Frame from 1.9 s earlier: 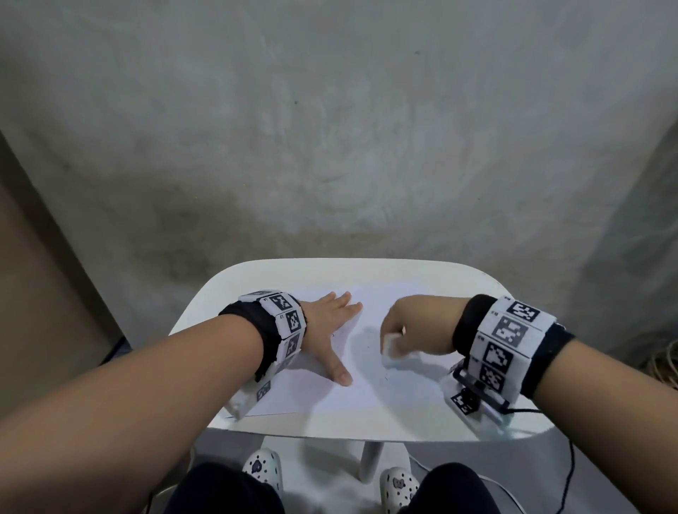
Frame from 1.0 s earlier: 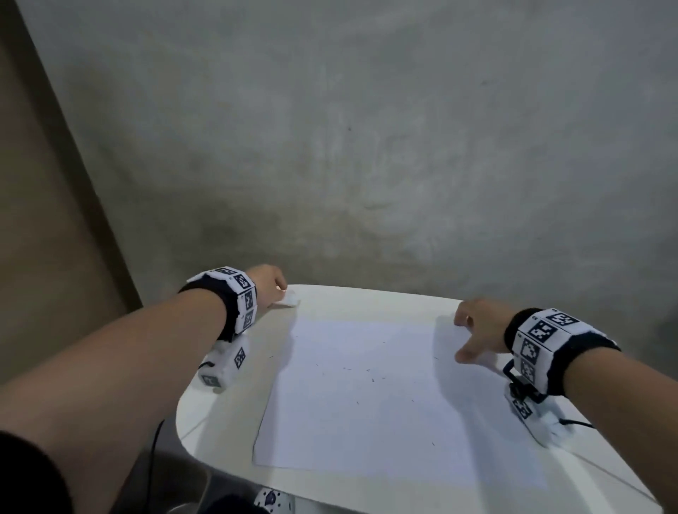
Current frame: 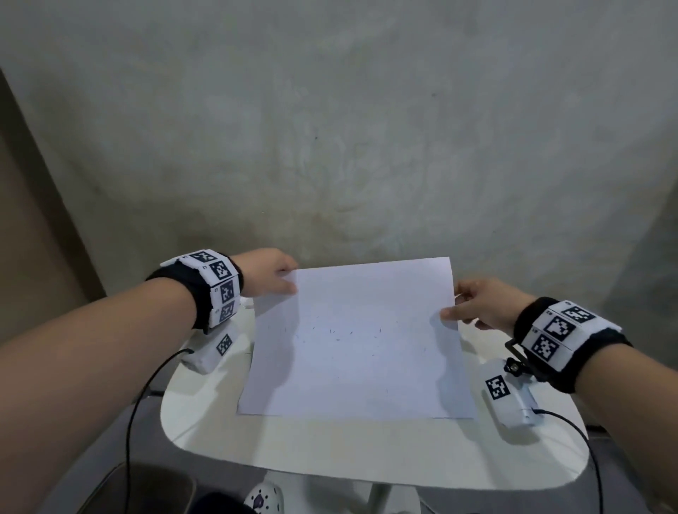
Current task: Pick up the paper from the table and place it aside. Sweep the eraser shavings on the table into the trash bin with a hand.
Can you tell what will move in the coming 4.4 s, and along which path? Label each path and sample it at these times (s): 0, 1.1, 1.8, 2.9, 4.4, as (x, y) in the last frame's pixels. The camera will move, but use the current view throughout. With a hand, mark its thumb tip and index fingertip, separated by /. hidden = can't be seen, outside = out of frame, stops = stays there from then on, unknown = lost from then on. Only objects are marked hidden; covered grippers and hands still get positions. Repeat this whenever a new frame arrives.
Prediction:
white sheet of paper: (358, 341) (349, 301) (345, 285) (427, 267) (459, 327)
dark eraser shavings: (350, 335) (325, 384) stops
left hand: (295, 288)/(288, 286) (244, 280)/(255, 264) (243, 299)/(253, 288) (241, 334)/(238, 340) (222, 362)/(205, 326)
right hand: (440, 316)/(440, 305) (453, 312)/(445, 308) (446, 327)/(443, 329) (506, 317)/(512, 320) (412, 427)/(442, 386)

